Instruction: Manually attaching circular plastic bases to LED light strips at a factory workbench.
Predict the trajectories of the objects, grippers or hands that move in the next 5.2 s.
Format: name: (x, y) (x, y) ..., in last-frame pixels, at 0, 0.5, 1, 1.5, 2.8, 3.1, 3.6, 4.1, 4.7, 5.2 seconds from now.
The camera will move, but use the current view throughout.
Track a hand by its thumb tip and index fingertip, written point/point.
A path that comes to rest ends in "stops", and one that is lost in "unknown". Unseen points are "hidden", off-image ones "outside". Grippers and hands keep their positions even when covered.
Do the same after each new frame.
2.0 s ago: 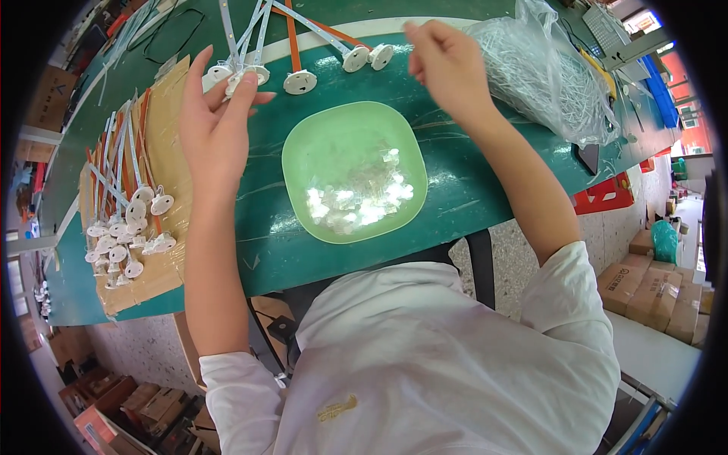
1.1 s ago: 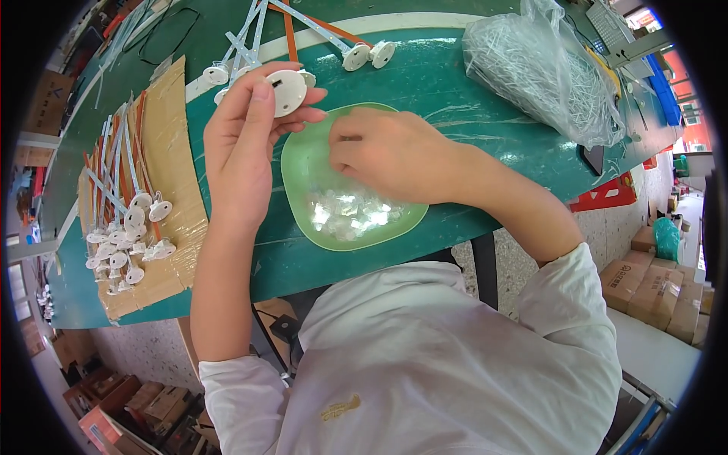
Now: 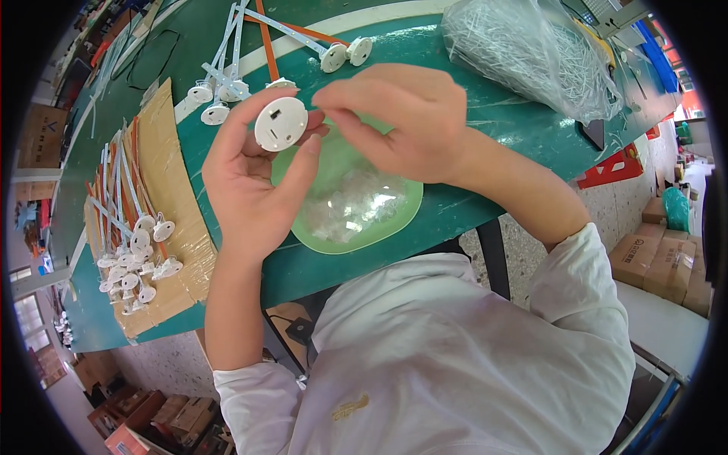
LED strip with round white base: (271, 117) (259, 123) (245, 108) (249, 107) (193, 85) (54, 188) (73, 258) hidden hidden hidden
left hand: (315, 141)/(292, 89) (308, 137)/(276, 94) (312, 134)/(295, 100) (315, 136)/(300, 104) (311, 149)/(303, 96) (127, 228)/(117, 202) (95, 272)/(91, 263) (153, 148)/(135, 124) (233, 106)/(225, 84) (246, 111)/(243, 103)
right hand: (345, 107)/(330, 94) (340, 125)/(314, 105) (333, 129)/(328, 117) (336, 127)/(330, 119) (362, 115)/(342, 113) (379, 73)/(366, 88) (370, 71)/(363, 75) (362, 67)/(357, 59) (360, 87)/(354, 75) (349, 93)/(343, 81)

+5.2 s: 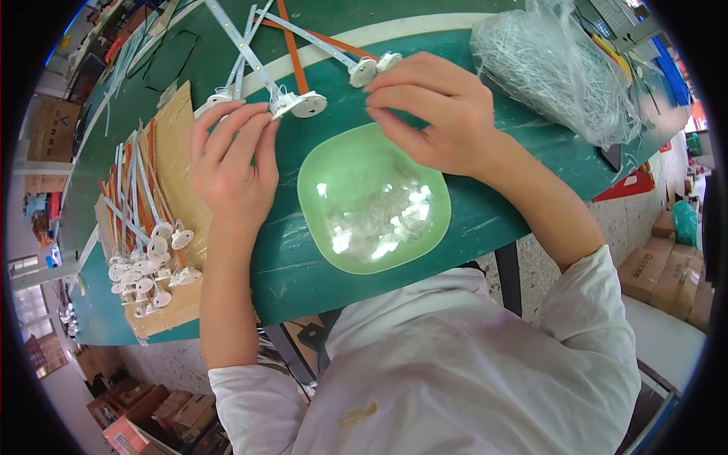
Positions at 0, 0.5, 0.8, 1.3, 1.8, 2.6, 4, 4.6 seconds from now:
LED strip with round white base: (248, 55) (299, 70) (254, 83) (272, 79) (272, 95) (258, 95) (273, 108) (267, 140)
left hand: (273, 124)/(270, 115) (325, 168)/(320, 119) (328, 176)/(334, 131) (320, 159)/(333, 123) (328, 153)/(337, 121) (324, 151)/(333, 128) (322, 173)/(295, 127) (322, 161)/(318, 101)
right hand: (381, 112)/(377, 101) (373, 165)/(371, 156) (365, 161)/(364, 152) (362, 149)/(361, 139) (357, 157)/(345, 144) (381, 201)/(379, 191) (362, 165)/(358, 157) (368, 150)/(366, 148)

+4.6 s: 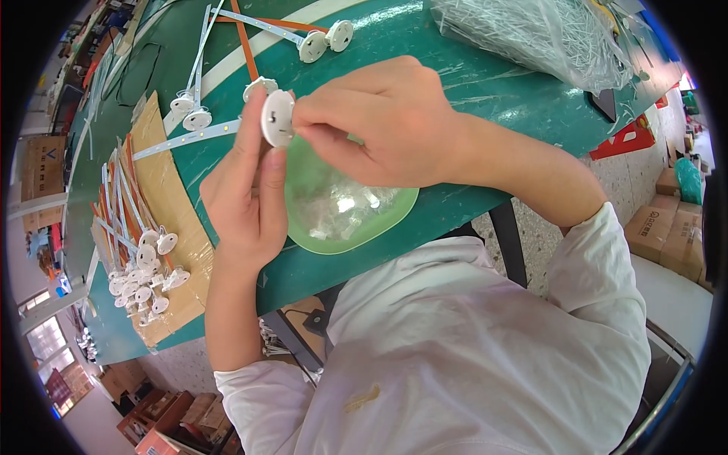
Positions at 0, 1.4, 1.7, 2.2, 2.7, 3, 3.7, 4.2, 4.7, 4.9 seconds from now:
LED strip with round white base: (210, 133) (110, 117) (54, 248) (77, 283) (86, 229) (190, 161) (263, 155) (276, 172) (271, 168) (180, 183)
left hand: (273, 144)/(256, 84) (176, 141)/(163, 105) (86, 249)/(79, 219) (103, 287)/(102, 273) (157, 403)/(120, 348) (304, 336)/(255, 275) (308, 304)/(273, 235) (324, 291)/(288, 260) (312, 278)/(291, 261) (245, 296)/(220, 279)
right hand: (315, 123)/(308, 121) (332, 101)/(313, 93) (329, 88)/(318, 84) (328, 86)/(323, 82) (335, 117)/(326, 107) (338, 249)/(333, 226) (329, 268)/(310, 266) (338, 282)/(314, 276) (342, 264)/(316, 271) (338, 238)/(317, 244)

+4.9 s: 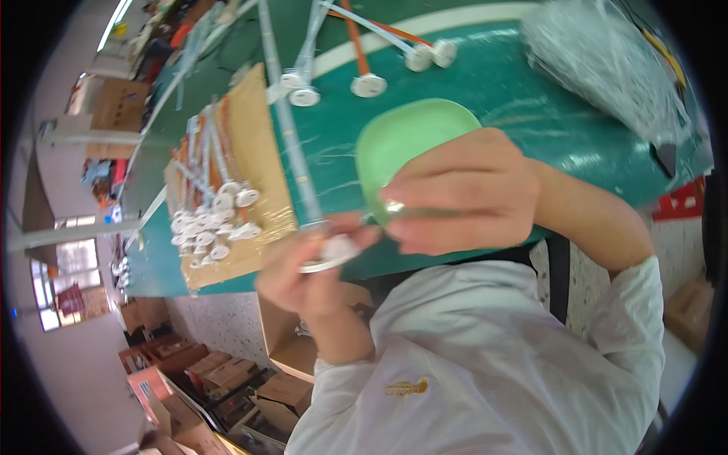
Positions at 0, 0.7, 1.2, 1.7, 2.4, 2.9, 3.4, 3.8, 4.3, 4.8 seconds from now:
LED strip with round white base: (307, 43) (307, 43) (307, 43) (307, 43) (316, 36) (337, 30) (318, 44) (312, 48) (332, 58) (331, 71)
left hand: (320, 254)/(304, 232) (192, 214)/(177, 201) (406, 197)/(378, 183) (375, 120)/(370, 110) (304, 84)/(296, 74) (367, 113)/(358, 104) (405, 155)/(406, 107) (392, 144)/(396, 103) (391, 157)/(390, 102) (389, 147)/(399, 94)
right hand: (422, 220)/(407, 217) (427, 146)/(417, 139) (417, 217)/(419, 188) (428, 112)/(429, 110) (419, 91)/(415, 82) (406, 117)/(393, 91) (420, 142)/(407, 131) (423, 128)/(409, 125) (423, 145)/(409, 143) (421, 128)/(404, 122)

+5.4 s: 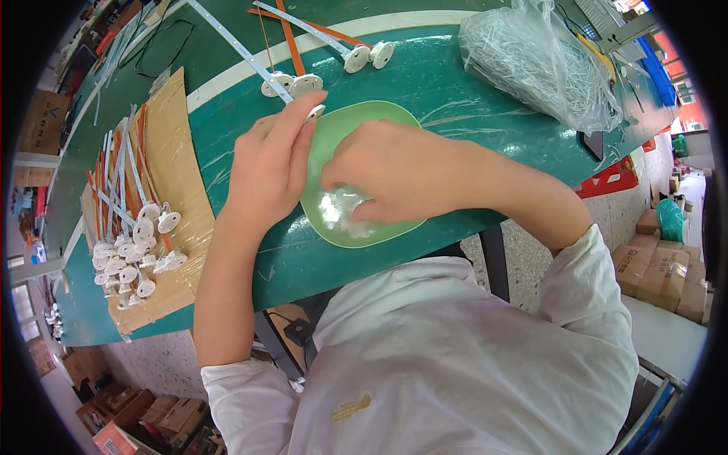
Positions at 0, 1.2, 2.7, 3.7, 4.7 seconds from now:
LED strip with round white base: (257, 68) (275, 88) (246, 116) (238, 129) (95, 214)
left hand: (311, 124)/(328, 92) (323, 147)/(307, 108) (309, 143)/(294, 77) (315, 151)/(316, 95) (116, 248)/(111, 235)
right hand: (367, 198)/(350, 184) (354, 129)/(351, 127) (352, 134)/(351, 127) (350, 143)/(348, 134) (353, 150)/(346, 144)

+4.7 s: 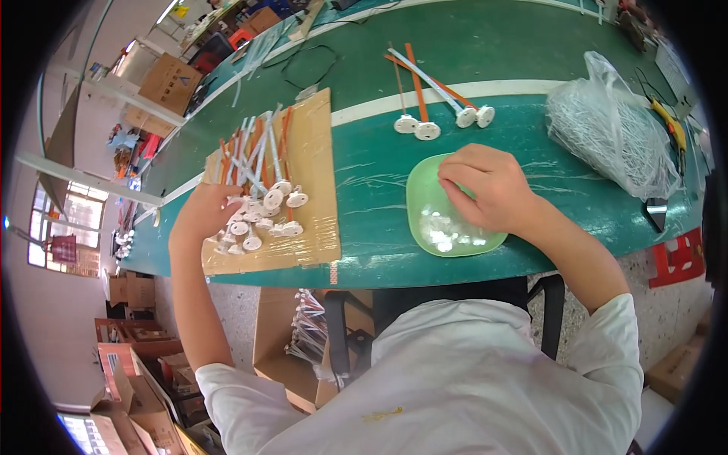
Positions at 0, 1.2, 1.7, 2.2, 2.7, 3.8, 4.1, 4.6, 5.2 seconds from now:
LED strip with round white base: (400, 91) (406, 88) (404, 95) (408, 101) (363, 87) (370, 118) (374, 118) (377, 114) (372, 111)
left hand: (240, 203)/(239, 192) (429, 170)/(403, 137) (433, 172)/(413, 150) (427, 163)/(412, 143) (387, 122)/(397, 108) (413, 150)/(424, 111) (411, 150)/(429, 119) (416, 151)/(435, 122) (424, 153)/(438, 120)
right hand: (453, 184)/(449, 178) (446, 170)/(456, 152) (452, 170)/(456, 156) (451, 164)/(456, 150) (447, 173)/(442, 164) (447, 149)/(451, 143) (445, 156)/(448, 151) (442, 162)/(444, 151) (447, 152)/(447, 144)

